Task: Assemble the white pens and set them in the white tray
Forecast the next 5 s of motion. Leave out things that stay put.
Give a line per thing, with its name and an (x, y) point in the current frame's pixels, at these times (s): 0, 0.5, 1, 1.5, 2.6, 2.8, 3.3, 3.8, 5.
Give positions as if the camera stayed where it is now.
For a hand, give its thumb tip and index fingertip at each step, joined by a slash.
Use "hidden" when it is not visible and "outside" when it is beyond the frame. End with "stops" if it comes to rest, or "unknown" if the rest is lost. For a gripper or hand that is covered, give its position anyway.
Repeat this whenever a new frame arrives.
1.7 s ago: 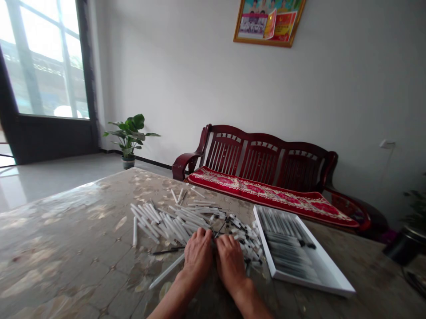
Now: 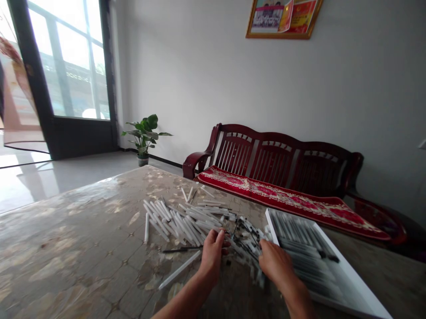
white pen barrel: (220, 230) (212, 228) (209, 226) (207, 226) (227, 234) (220, 227) (221, 229) (230, 233) (229, 236)
thin black ink refill: hidden (242, 231) (240, 235) (238, 235) (236, 240) hidden hidden hidden hidden
left hand: (226, 229)/(225, 236) (215, 222)/(215, 228) (211, 222)/(212, 224) (209, 223)/(209, 224) (234, 229)/(231, 236) (224, 222)/(222, 228) (226, 224)/(223, 229) (230, 227)/(227, 230) (235, 233)/(231, 235)
right hand: (268, 252)/(259, 249) (250, 236)/(243, 233) (251, 241)/(244, 239) (251, 243)/(243, 241) (236, 243)/(243, 242) (232, 244)/(233, 246) (237, 245)/(231, 244) (245, 235)/(245, 234) (245, 236)/(241, 245)

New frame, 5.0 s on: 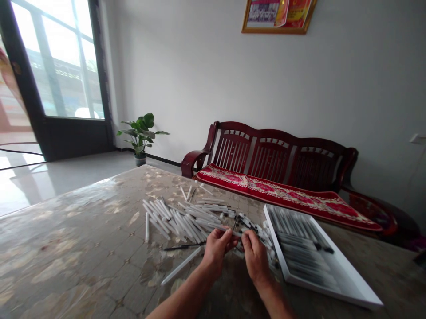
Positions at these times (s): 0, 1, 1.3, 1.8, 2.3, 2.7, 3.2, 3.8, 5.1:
white pen barrel: (228, 232) (229, 233) (220, 224) (228, 223) (225, 222) (228, 224) (242, 228) (239, 230) hidden
translucent pen cap: hidden hidden hidden hidden hidden hidden (260, 222) (252, 227) hidden
left hand: (234, 229)/(230, 231) (235, 229)/(231, 232) (227, 223)/(227, 230) (225, 229)/(229, 225) (222, 229)/(225, 225) (222, 230)/(226, 225) (230, 233)/(234, 230) (231, 233)/(233, 231) (221, 229)/(224, 222)
right hand: (244, 232)/(240, 240) (242, 232)/(240, 245) (239, 237)/(238, 245) (245, 245)/(242, 242) (252, 244)/(244, 240) (249, 247)/(241, 246) (256, 221)/(259, 218) (247, 226)/(250, 226) unknown

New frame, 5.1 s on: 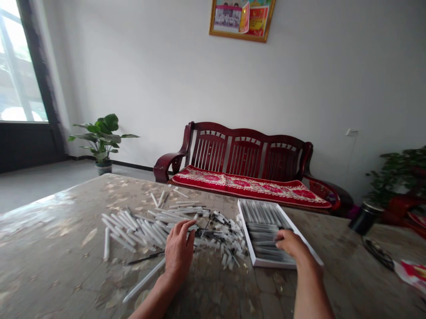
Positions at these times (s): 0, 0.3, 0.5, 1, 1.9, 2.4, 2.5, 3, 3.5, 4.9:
white pen barrel: (192, 229) (189, 230) (162, 221) (167, 221) (179, 226) (171, 225) (172, 224) (173, 223) (191, 232) (183, 226)
thin black ink refill: hidden hidden hidden hidden (199, 247) (199, 230) (200, 230) (199, 230) (201, 233) hidden
left hand: (192, 231)/(196, 223) (194, 228)/(196, 230) (164, 221)/(171, 220) (170, 221)/(178, 223) (180, 220)/(183, 222) (172, 215)/(173, 221) (173, 217)/(173, 222) (175, 214)/(175, 221) (200, 224)/(198, 231) (186, 220)/(183, 223)

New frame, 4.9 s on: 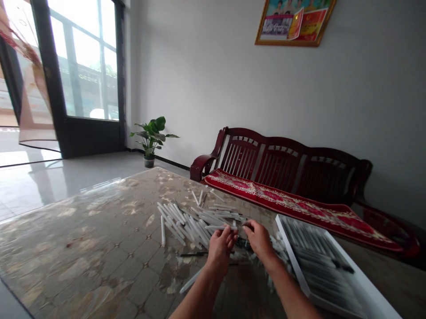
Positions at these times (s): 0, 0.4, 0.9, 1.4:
white pen barrel: (226, 230) (230, 232) (233, 234) (237, 238)
small pen tip: (242, 225) (247, 233) (249, 236) (251, 240)
left hand: (230, 225)/(227, 227) (237, 230)/(234, 231) (241, 233)/(238, 234) (248, 237)/(242, 238)
right hand: (244, 227)/(240, 226) (248, 233)/(246, 231) (251, 235)/(248, 234) (254, 239)/(250, 244)

